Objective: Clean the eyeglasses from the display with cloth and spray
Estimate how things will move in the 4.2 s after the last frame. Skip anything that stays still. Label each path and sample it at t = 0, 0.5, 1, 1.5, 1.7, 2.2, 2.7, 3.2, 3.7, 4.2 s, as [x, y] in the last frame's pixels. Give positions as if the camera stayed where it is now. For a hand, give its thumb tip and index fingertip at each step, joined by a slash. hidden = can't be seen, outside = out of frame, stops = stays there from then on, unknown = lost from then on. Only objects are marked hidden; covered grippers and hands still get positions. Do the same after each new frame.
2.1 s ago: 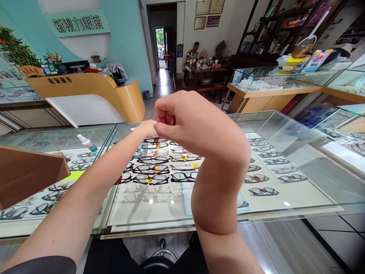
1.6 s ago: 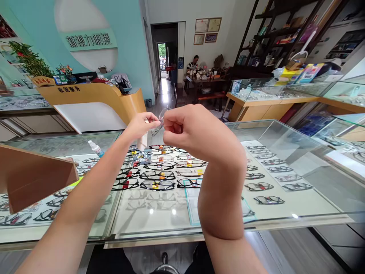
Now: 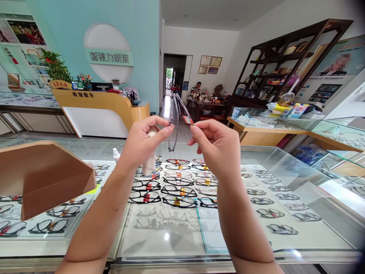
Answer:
clear-framed eyeglasses: [175, 120] [179, 127] [186, 124] [171, 112] [179, 116] [186, 115] [198, 133] [202, 145] [196, 144] [193, 145]
beige cleaning cloth: [149, 161] [152, 161] [164, 159] [161, 155] [165, 159] [164, 168] [148, 206] [152, 231] stops
left hand: [174, 128]/[169, 130] [176, 134]/[171, 138] [184, 134]/[177, 137] [167, 121]/[162, 125] [178, 128]/[172, 131] [179, 134]/[173, 130] [160, 186]/[167, 173] [155, 177]/[158, 176] [122, 153]/[108, 146] [129, 154]/[123, 151]
right hand: [191, 126]/[191, 132] [207, 121]/[217, 111] [197, 132]/[205, 104] [196, 137]/[193, 121] [181, 138]/[182, 123] [175, 144]/[172, 133] [183, 152]/[179, 142] [189, 156]/[186, 150] [184, 158]/[180, 152] [183, 159]/[179, 155]

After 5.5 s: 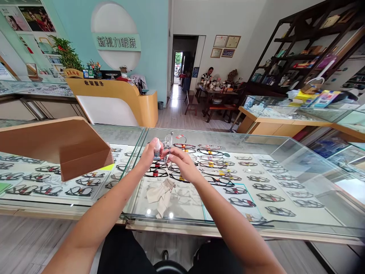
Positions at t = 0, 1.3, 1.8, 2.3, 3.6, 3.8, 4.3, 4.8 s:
clear-framed eyeglasses: [169, 144] [182, 140] [179, 142] [179, 142] [190, 135] [191, 135] [188, 137] [180, 139]
beige cleaning cloth: [161, 195] [161, 195] [161, 195] [161, 195] [164, 195] [163, 181] [172, 164] [168, 167]
small spray bottle: [157, 149] [138, 134] [127, 139] [125, 138] [127, 141] stops
left hand: [158, 136]/[161, 151] [144, 133]/[143, 137] [133, 142]/[128, 139] [130, 140]/[121, 131] [176, 178]/[176, 181] [175, 164]/[176, 164] [172, 155]/[175, 151] [173, 153]/[175, 155]
right hand: [167, 155]/[163, 156] [178, 145]/[173, 145] [176, 147]/[171, 146] [175, 147]/[170, 147] [188, 141]/[181, 139] [188, 141]/[182, 139] [185, 143]/[179, 141] [176, 147]/[170, 147]

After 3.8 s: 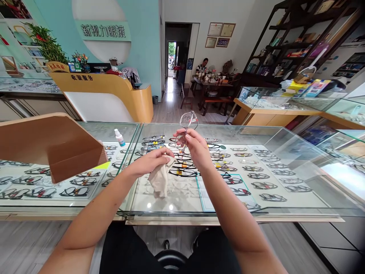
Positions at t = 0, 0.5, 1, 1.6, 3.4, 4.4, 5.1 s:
clear-framed eyeglasses: [187, 129] [183, 130] [176, 133] [176, 133] [170, 133] stops
beige cleaning cloth: [160, 177] [168, 159] [164, 163] [164, 162] [162, 158] [163, 163] [164, 157]
left hand: [172, 160]/[173, 159] [168, 150]/[171, 146] [169, 148]/[171, 150] [169, 148]/[171, 156] [172, 154]/[171, 156] [168, 145]/[168, 153] [168, 148]/[167, 154]
right hand: [184, 135]/[178, 133] [181, 137]/[175, 135] [172, 142]/[166, 142] [172, 142]/[166, 140] [169, 144]/[161, 142] [162, 152]/[156, 145] [168, 147]/[160, 142]

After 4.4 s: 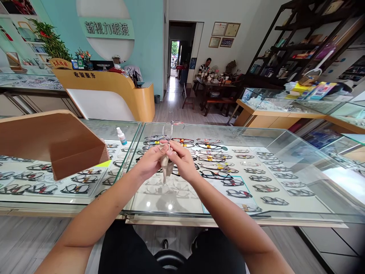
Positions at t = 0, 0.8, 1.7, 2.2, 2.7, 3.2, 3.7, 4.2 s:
clear-framed eyeglasses: [171, 135] [171, 135] [173, 136] [176, 136] [172, 137] [180, 140] [170, 151] [170, 150]
beige cleaning cloth: [166, 164] [167, 157] [170, 155] [171, 154] [169, 162] [163, 153] [163, 146] [164, 143]
right hand: [165, 152]/[158, 145] [171, 147]/[163, 142] [171, 145]/[162, 149] [175, 141]/[168, 144] [169, 145]/[163, 151] [181, 139]/[173, 143] [167, 149]/[164, 157] [169, 148]/[168, 158]

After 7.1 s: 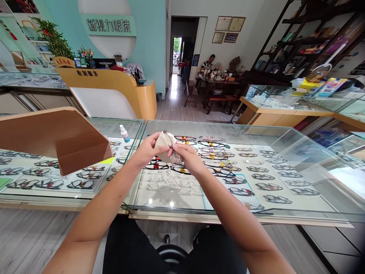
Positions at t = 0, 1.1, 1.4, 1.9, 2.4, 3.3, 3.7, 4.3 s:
clear-framed eyeglasses: [175, 150] [178, 135] [179, 134] [184, 137] [188, 134] [172, 144] [172, 148] [165, 137]
beige cleaning cloth: [164, 144] [161, 143] [159, 138] [168, 137] [171, 140] [153, 149] [158, 153] [144, 142]
left hand: [172, 148]/[170, 140] [151, 123]/[158, 129] [146, 123]/[155, 124] [171, 152]/[173, 131] [171, 152]/[179, 141] [172, 152]/[161, 141] [177, 159]/[169, 139] [160, 136]/[147, 124]
right hand: [171, 144]/[169, 157] [183, 137]/[174, 148] [183, 137]/[174, 146] [170, 149]/[167, 155] [179, 141]/[173, 150] [185, 144]/[183, 159] [181, 147]/[180, 164] [176, 143]/[182, 131]

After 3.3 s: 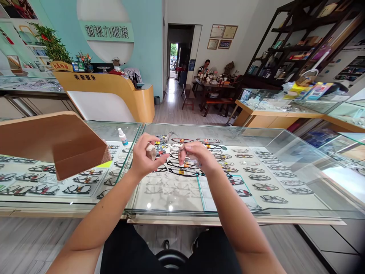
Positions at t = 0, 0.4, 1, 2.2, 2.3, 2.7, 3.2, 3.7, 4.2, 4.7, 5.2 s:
clear-framed eyeglasses: [170, 146] [171, 150] [163, 140] [183, 79] [186, 78] [187, 78] [185, 81] stops
beige cleaning cloth: [151, 151] [156, 156] [143, 145] [146, 104] [147, 105] [149, 105] [147, 105] [148, 106] [151, 107] [154, 113] [151, 111]
left hand: [170, 154]/[159, 143] [176, 161]/[167, 141] [158, 139]/[145, 127] [173, 91]/[149, 63] [173, 93]/[151, 65] [174, 91]/[160, 67] [173, 93]/[154, 70] [174, 92]/[153, 69] [174, 91]/[154, 71] [173, 88]/[154, 78] [174, 88]/[152, 74]
right hand: [182, 146]/[181, 161] [179, 149]/[179, 166] [174, 146]/[179, 134] [201, 97]/[220, 67] [205, 96]/[223, 65] [206, 96]/[220, 68] [205, 96]/[217, 70] [204, 97]/[216, 70] [205, 94]/[217, 66] [206, 92]/[219, 65] [205, 94]/[214, 69]

